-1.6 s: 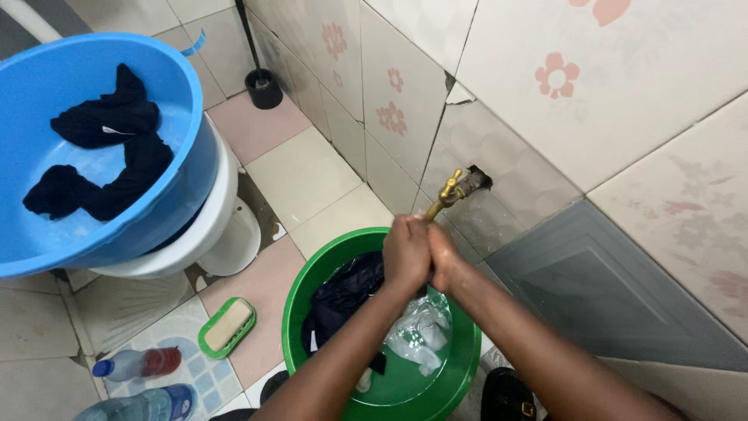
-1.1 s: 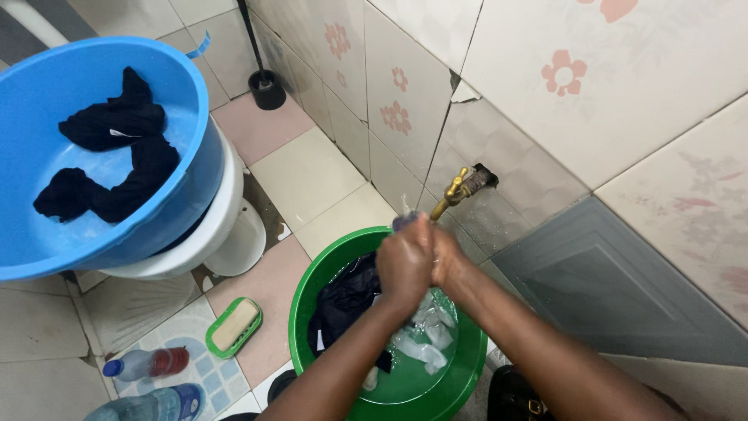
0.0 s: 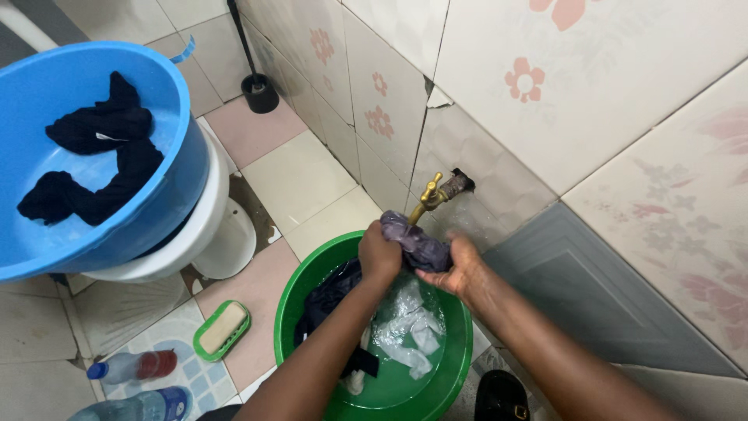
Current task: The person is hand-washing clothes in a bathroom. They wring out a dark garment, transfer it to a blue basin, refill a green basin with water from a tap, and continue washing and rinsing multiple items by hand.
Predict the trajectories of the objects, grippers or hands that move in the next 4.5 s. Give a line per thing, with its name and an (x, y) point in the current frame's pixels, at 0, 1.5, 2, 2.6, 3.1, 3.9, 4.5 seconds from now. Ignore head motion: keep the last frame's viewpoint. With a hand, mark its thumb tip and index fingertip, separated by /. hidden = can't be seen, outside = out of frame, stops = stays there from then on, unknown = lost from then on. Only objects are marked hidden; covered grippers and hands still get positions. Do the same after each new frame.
purple-grey garment: (416, 242) (403, 248) (405, 254) (392, 220) (376, 236) (149, 131) (82, 179)
left hand: (395, 237)/(392, 227) (399, 225)/(408, 229) (430, 233)/(433, 220) (401, 197)/(405, 219) (370, 195)/(368, 208) (48, 141)/(97, 127) (389, 295)/(382, 270)
right hand: (447, 231)/(427, 245) (401, 257)/(392, 250) (388, 274)/(386, 264) (390, 258)/(395, 254) (358, 258)/(367, 246) (356, 232)/(357, 220) (421, 302)/(418, 297)

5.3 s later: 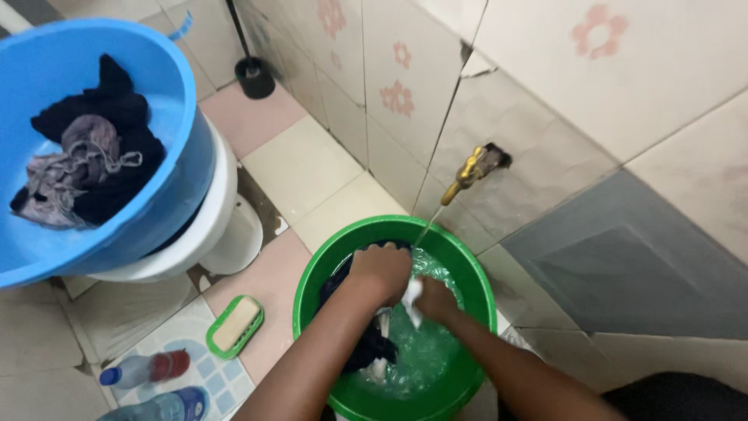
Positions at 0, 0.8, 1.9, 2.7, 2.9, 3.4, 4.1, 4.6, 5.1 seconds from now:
thin white cloth: (413, 299) (427, 226) (429, 194) (447, 210) (452, 214) (432, 209) (434, 248) (375, 262) (207, 182)
left hand: (393, 284)/(398, 264) (408, 198)/(406, 193) (439, 183)/(421, 186) (433, 186)/(430, 184) (439, 191)/(419, 178) (389, 178)/(405, 184) (391, 169)/(411, 202) (281, 158)/(303, 179) (159, 186)/(185, 202)
right hand: (415, 301)/(416, 282) (447, 219)/(421, 215) (438, 190)/(419, 195) (439, 177)/(416, 186) (441, 181)/(415, 192) (416, 187)/(411, 172) (421, 208)/(430, 222) (397, 230)/(379, 233) (290, 157)/(284, 155)

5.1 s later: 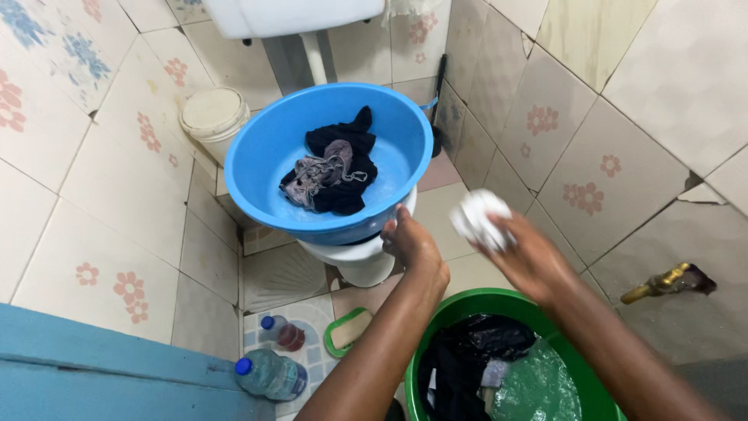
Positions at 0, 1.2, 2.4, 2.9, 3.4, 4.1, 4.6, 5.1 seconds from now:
off-white ribbed sock: hidden (468, 419) (586, 303) (587, 288) (598, 281) (552, 294) (589, 280) (578, 304)
left hand: (399, 208)/(395, 223) (529, 288)/(515, 285) (560, 300)/(558, 309) (587, 302)/(569, 290) (589, 288)/(567, 279) (585, 320)/(571, 302) (601, 300)/(579, 307) (578, 284)/(576, 294)
right hand: (499, 217)/(485, 213) (466, 384)/(464, 387) (550, 320)/(553, 316) (557, 298)/(540, 292) (561, 303)/(539, 294) (566, 295)/(549, 288) (558, 295)/(538, 290) (559, 304)/(544, 317)

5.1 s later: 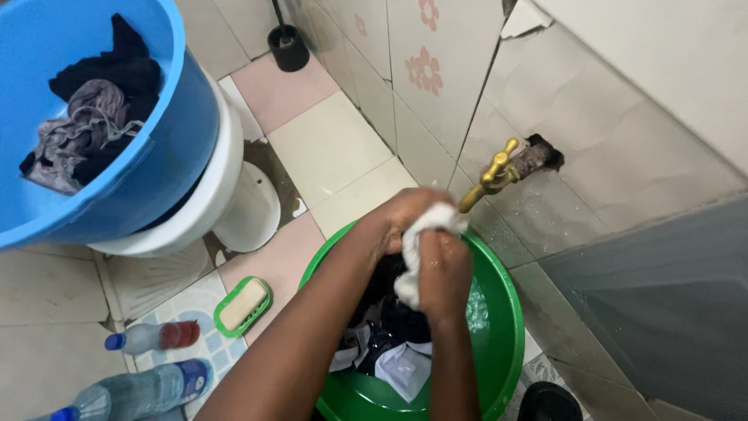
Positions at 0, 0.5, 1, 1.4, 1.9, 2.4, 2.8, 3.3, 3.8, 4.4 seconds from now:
off-white ribbed sock: (423, 243) (421, 251) (434, 238) (445, 244) (429, 243) (419, 248) (419, 261) (460, 234) (457, 243) (373, 234)
left hand: (453, 202)/(458, 213) (422, 230)/(441, 204) (444, 243)/(443, 200) (439, 248)/(448, 225) (433, 242)/(426, 223) (444, 217)/(426, 208) (457, 259)/(467, 238) (466, 243)/(451, 237) (462, 237)/(449, 248) (351, 205)/(318, 181)
right hand: (430, 237)/(418, 256) (458, 227)/(440, 222) (450, 234)/(456, 218) (477, 248)/(465, 243) (452, 236)/(423, 235) (423, 253)/(410, 239) (408, 277)/(383, 261) (390, 255)/(394, 250) (375, 269)/(383, 267) (306, 258)/(324, 241)

